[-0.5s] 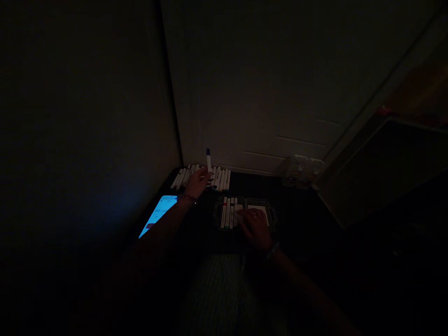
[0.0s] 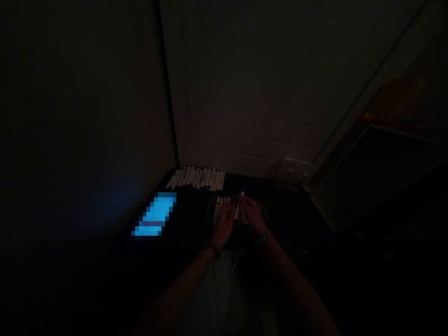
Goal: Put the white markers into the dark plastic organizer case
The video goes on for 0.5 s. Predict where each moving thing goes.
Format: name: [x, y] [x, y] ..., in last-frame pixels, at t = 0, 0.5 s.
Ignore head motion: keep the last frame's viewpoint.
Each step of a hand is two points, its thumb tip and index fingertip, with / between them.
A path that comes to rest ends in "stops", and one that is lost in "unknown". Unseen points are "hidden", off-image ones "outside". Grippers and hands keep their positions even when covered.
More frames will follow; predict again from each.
left hand: [235, 209]/[237, 205] [234, 198]/[233, 190]
right hand: [242, 196]/[235, 198] [238, 206]/[232, 204]

